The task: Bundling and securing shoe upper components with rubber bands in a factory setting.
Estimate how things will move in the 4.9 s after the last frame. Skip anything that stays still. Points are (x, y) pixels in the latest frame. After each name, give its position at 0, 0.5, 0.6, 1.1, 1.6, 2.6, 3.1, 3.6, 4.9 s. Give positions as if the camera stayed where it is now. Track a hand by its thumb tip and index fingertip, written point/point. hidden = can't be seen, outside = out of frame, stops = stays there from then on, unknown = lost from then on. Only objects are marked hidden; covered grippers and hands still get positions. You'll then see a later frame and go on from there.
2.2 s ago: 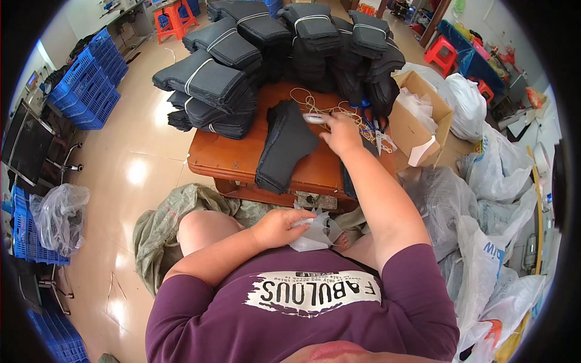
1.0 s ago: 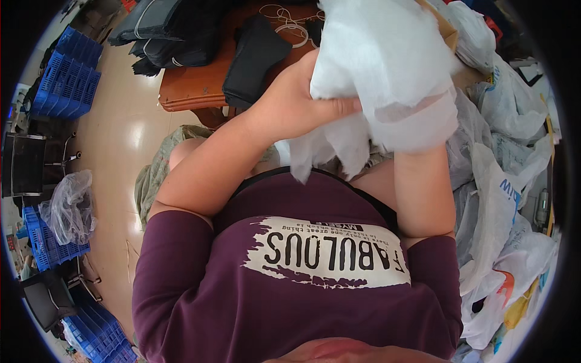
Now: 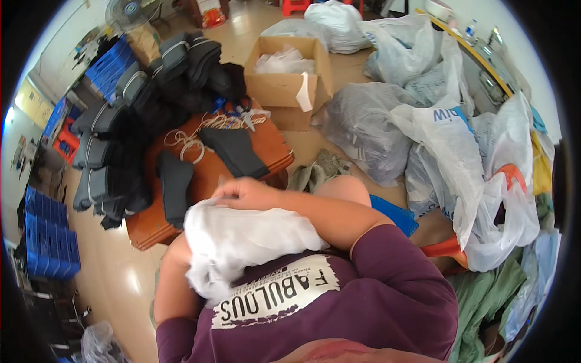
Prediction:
bunch of white backing paper scraps: (245, 240) (239, 197) (245, 193) (366, 144) (348, 146) (274, 61) stops
stack of black shoe upper pieces: (234, 151) (234, 151) (234, 151) (234, 151) (234, 151) (234, 151) (219, 149) (214, 145) (214, 142)
left hand: (229, 226)/(229, 203) (238, 216)/(235, 199) (236, 223)/(235, 202) (212, 261)/(211, 247) (220, 269)/(220, 259) (230, 259)/(229, 250) (232, 258)/(232, 248) (226, 252)/(227, 242) (227, 200)/(231, 192)
right hand: (219, 206)/(211, 206) (232, 192)/(228, 181) (240, 180)/(237, 169) (351, 119)/(348, 108) (336, 114)/(338, 107) (238, 175)/(244, 138) (241, 175)/(241, 140) (236, 166)/(239, 133) (235, 166)/(233, 138)

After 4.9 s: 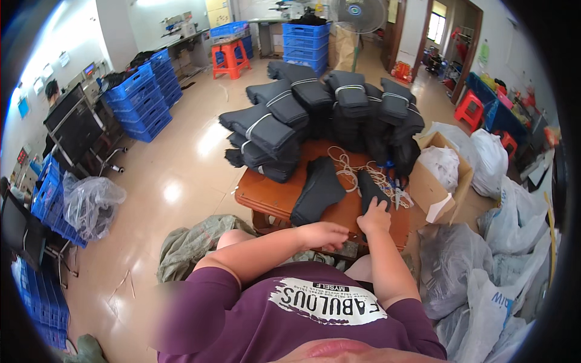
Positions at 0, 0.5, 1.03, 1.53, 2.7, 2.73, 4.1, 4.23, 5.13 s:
stack of black shoe upper pieces: (372, 192) (370, 195) (371, 197) (372, 212) (321, 190) (321, 191) (325, 187) (326, 179) (328, 189)
stack of black shoe upper pieces: (319, 189) (319, 189) (319, 189) (319, 189) (311, 199) (311, 200) (312, 190) (332, 176) (330, 169)
left hand: (344, 238)/(346, 233) (355, 200)/(357, 206) (373, 203)/(371, 202) (359, 216)/(367, 199) (308, 176)/(307, 183) (311, 177)/(308, 183) (324, 198)/(319, 169) (320, 202)/(320, 164) (326, 195)/(335, 179)
right hand: (363, 218)/(377, 198) (359, 215)/(373, 197) (364, 214)/(382, 197) (421, 205)/(389, 190) (351, 185)/(337, 185) (350, 184)/(335, 183) (335, 194)/(325, 190) (332, 200)/(340, 178) (337, 217)/(361, 169)

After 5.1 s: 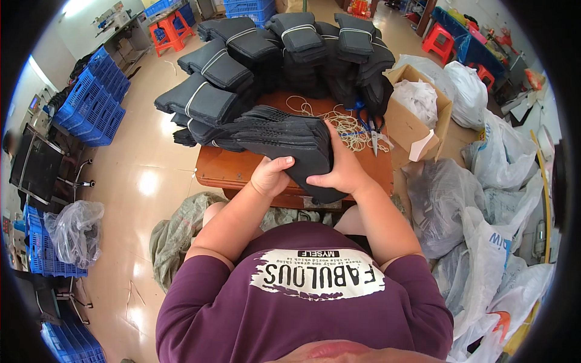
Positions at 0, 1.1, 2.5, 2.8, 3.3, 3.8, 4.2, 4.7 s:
stack of black shoe upper pieces: (292, 151) (293, 174) (296, 162) (300, 163) (305, 163) (303, 165) (298, 163) (296, 162)
stack of black shoe upper pieces: (290, 127) (294, 155) (296, 144) (299, 145) (305, 144) (303, 147) (298, 146) (296, 144)
left hand: (292, 159)/(300, 136) (284, 192)/(275, 146) (290, 181)/(280, 126) (289, 179)/(280, 131) (287, 179)/(280, 131) (293, 183)/(278, 132) (294, 184)/(282, 134) (293, 178)/(284, 131)
right hand: (310, 181)/(329, 119) (313, 188)/(304, 140) (307, 179)/(306, 134) (312, 181)/(313, 133) (336, 179)/(323, 139) (326, 180)/(325, 139) (304, 181)/(315, 135) (311, 178)/(308, 133)

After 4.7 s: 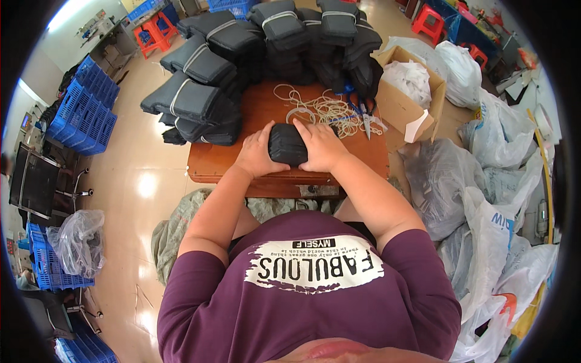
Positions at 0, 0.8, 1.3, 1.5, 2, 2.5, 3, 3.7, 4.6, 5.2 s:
stack of black shoe upper pieces: (287, 151) (288, 157) (274, 162) (285, 166) (283, 165) (266, 159) (266, 160) (262, 162) (269, 161) (270, 159)
stack of black shoe upper pieces: (285, 133) (285, 144) (285, 151) (290, 154) (301, 159) (287, 151) (287, 153) (284, 155) (290, 156) (291, 152)
pale rubber band: hidden hidden hidden hidden hidden hidden hidden hidden (339, 105) (344, 89)
left hand: (285, 168)/(272, 121) (253, 151)/(284, 157) (266, 160)/(280, 150) (275, 153)/(292, 153) (271, 152)/(290, 151) (253, 150)/(275, 146) (250, 153)/(273, 148) (244, 153)/(271, 148) (254, 144)/(277, 145) (258, 143)/(279, 145)
right hand: (303, 166)/(297, 120) (290, 168)/(280, 157) (280, 198)/(300, 142) (291, 215)/(304, 156) (297, 193)/(308, 164) (346, 137)/(348, 132) (336, 143)/(339, 144) (336, 144)/(338, 144) (339, 118)/(336, 117) (356, 76)/(354, 77)

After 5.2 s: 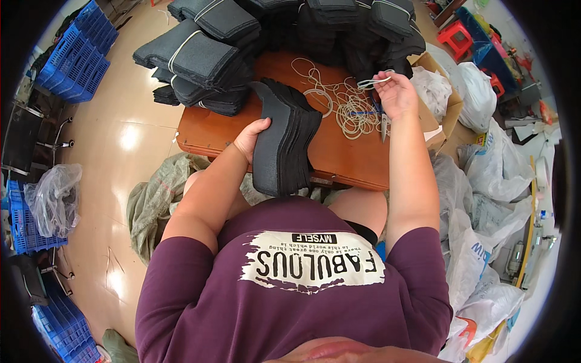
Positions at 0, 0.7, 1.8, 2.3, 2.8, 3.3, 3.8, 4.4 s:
stack of black shoe upper pieces: (275, 139) (280, 138) (321, 136) (298, 145) (311, 148) (302, 162) (323, 152) (303, 157)
stack of black shoe upper pieces: (300, 136) (305, 134) (337, 120) (312, 128) (322, 130) (313, 143) (343, 129) (332, 130)
pale rubber band: (372, 83) (345, 159) (355, 170) (342, 172) (316, 160) (258, 164) (313, 194) (294, 203)
left hand: (266, 119)/(287, 124) (270, 131)/(294, 129) (327, 183)/(336, 170) (326, 191)/(335, 176) (290, 158)/(294, 151) (257, 127)/(259, 129) (298, 182)/(306, 143) (302, 190)/(322, 138)
right hand: (390, 74)/(387, 75) (333, 153)/(336, 123) (323, 167)/(346, 128) (312, 176)/(321, 136) (314, 184)/(326, 143) (314, 199)/(318, 167) (327, 191)/(363, 146) (315, 218)/(362, 133)

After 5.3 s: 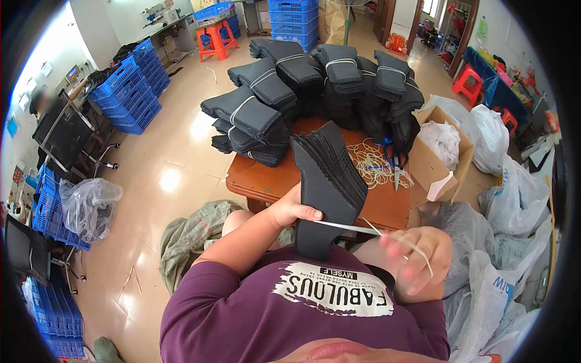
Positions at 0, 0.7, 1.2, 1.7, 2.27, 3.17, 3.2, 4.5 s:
stack of black shoe upper pieces: (322, 192) (316, 186) (309, 183) (321, 203) (336, 192) (340, 196) (340, 196) (335, 214)
stack of black shoe upper pieces: (345, 171) (334, 169) (321, 158) (335, 182) (348, 170) (353, 174) (353, 174) (334, 198)
pale rubber band: (363, 231) (363, 203) (363, 205) (364, 225) (363, 217) (364, 219) (364, 218) (337, 203)
left hand: (319, 217)/(334, 183) (324, 207)/(317, 171) (318, 203)/(310, 167) (324, 233)/(330, 199) (327, 203)/(325, 186) (325, 207)/(329, 198) (323, 210)/(325, 202) (318, 210)/(319, 213)
right hand: (421, 278)/(409, 290) (348, 239)/(399, 169) (370, 230)/(408, 172) (331, 240)/(355, 182) (340, 217)/(367, 177) (344, 217)/(370, 181) (344, 217)/(371, 181) (337, 233)/(341, 195)

